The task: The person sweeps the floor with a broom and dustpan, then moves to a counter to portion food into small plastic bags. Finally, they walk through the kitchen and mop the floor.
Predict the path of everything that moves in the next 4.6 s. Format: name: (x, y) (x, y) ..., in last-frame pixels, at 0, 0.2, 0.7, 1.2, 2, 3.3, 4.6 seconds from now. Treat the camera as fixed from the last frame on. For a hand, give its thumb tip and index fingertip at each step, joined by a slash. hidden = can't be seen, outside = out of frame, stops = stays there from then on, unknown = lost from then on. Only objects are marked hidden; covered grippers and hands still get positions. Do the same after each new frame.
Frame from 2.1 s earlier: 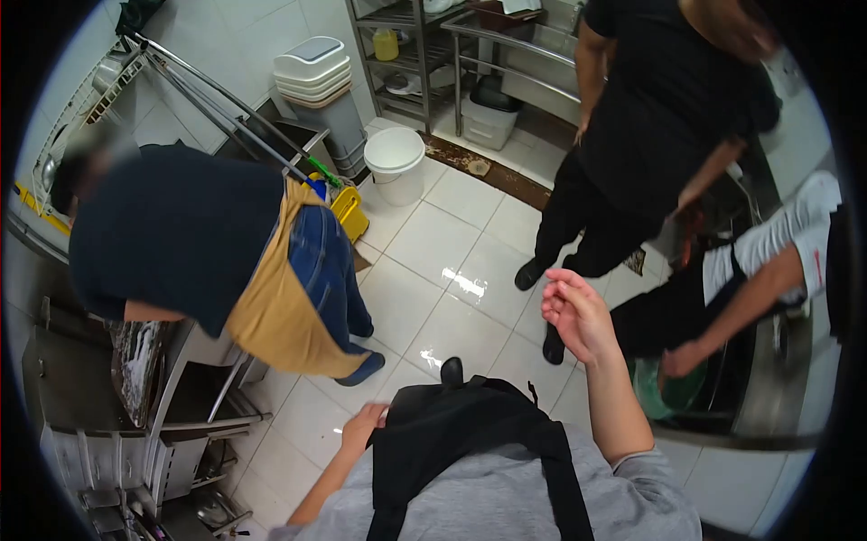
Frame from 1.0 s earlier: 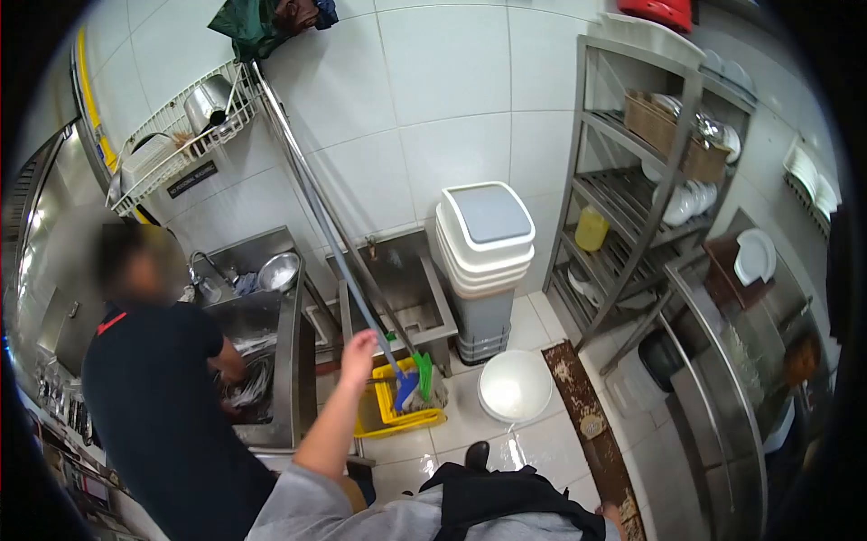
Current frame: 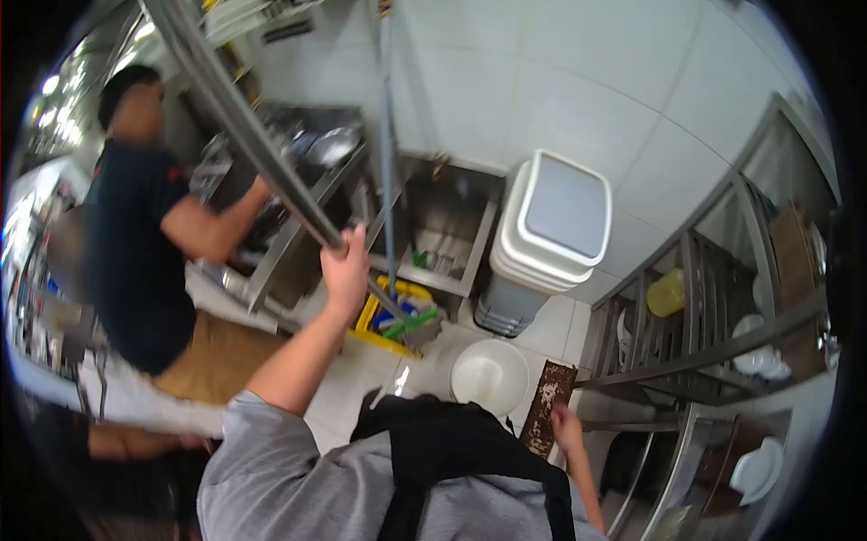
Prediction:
string mop with steel handle and green clamp: (332, 243) (303, 359) outside (159, 500) (125, 413) hidden (55, 356)
left hand: (359, 221)/(356, 250) (245, 280)/(263, 325) unknown
right hand: (553, 410)/(556, 404) (517, 363)/(517, 345) (240, 496)/(257, 491) (150, 506)/(161, 511) (123, 425)/(129, 429) unknown

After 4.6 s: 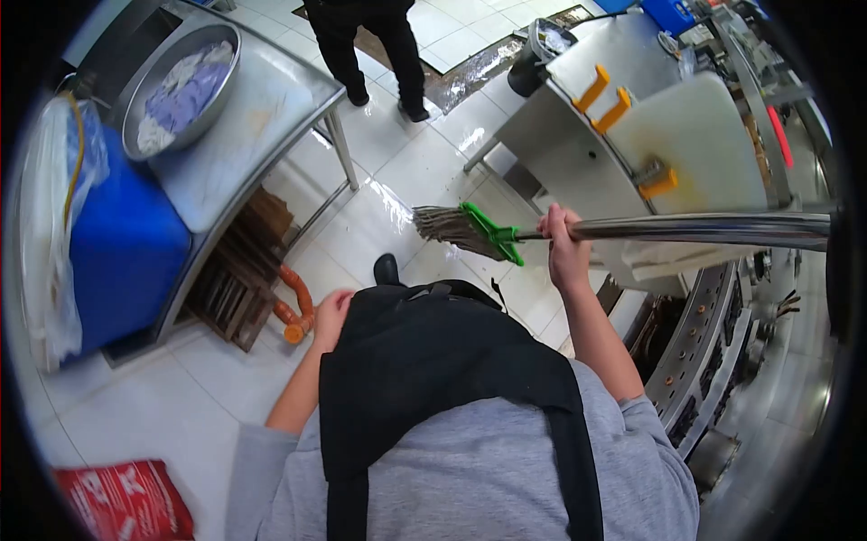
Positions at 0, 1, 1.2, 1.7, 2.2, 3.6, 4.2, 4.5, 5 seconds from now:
string mop with steel handle and green clamp: (589, 230) outside outside outside outside outside outside outside outside
left hand: (350, 295)/(352, 290) outside outside outside outside outside outside outside outside

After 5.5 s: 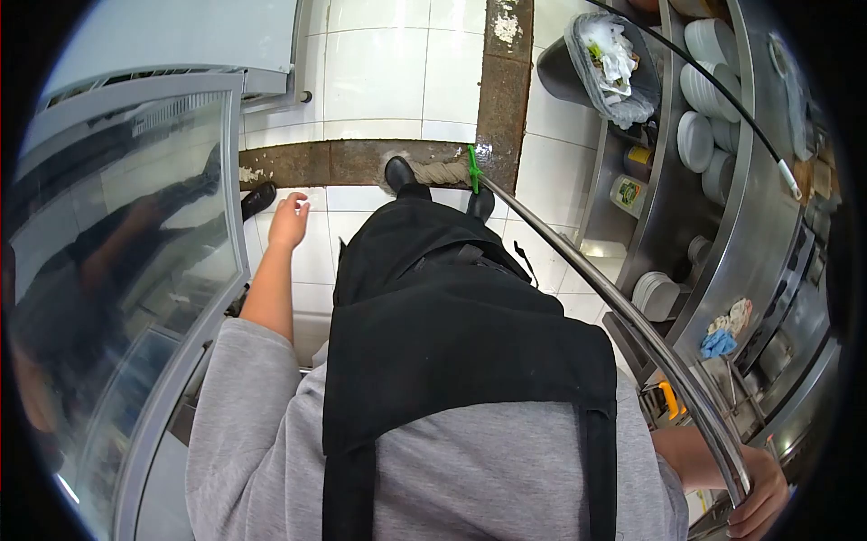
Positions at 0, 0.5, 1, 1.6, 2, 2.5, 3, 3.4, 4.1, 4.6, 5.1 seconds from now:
string mop with steel handle and green clamp: (553, 237) (593, 270) (614, 246) (628, 269) (639, 259) (633, 304) (611, 368) (614, 345) (563, 283) (559, 283) (545, 261)
left hand: (308, 203)/(304, 196) (353, 228)/(346, 218) (354, 161)/(349, 152) (370, 216)/(365, 210) (395, 175)/(389, 170) (441, 217)/(438, 207) (574, 334)/(570, 327) (615, 320)/(599, 312) (616, 306)/(593, 300) (582, 267)/(566, 254) (553, 261)/(555, 246)

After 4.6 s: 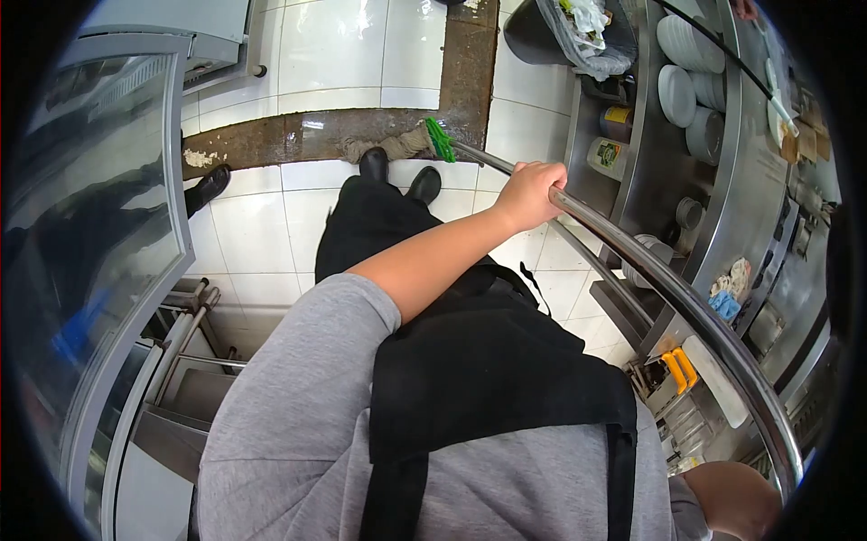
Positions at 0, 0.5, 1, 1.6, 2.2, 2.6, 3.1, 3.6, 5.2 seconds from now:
string mop with steel handle and green clamp: (555, 197) (535, 147) (616, 215) (645, 195) (675, 204) (665, 227) (639, 152) (595, 180) hidden
left hand: (574, 205)/(553, 188) (537, 198)/(538, 178) (557, 227)/(560, 211) (558, 218)/(564, 204) (577, 221)/(581, 205) (572, 222)/(573, 205) (559, 193)/(561, 176) (544, 185)/(537, 173) unknown

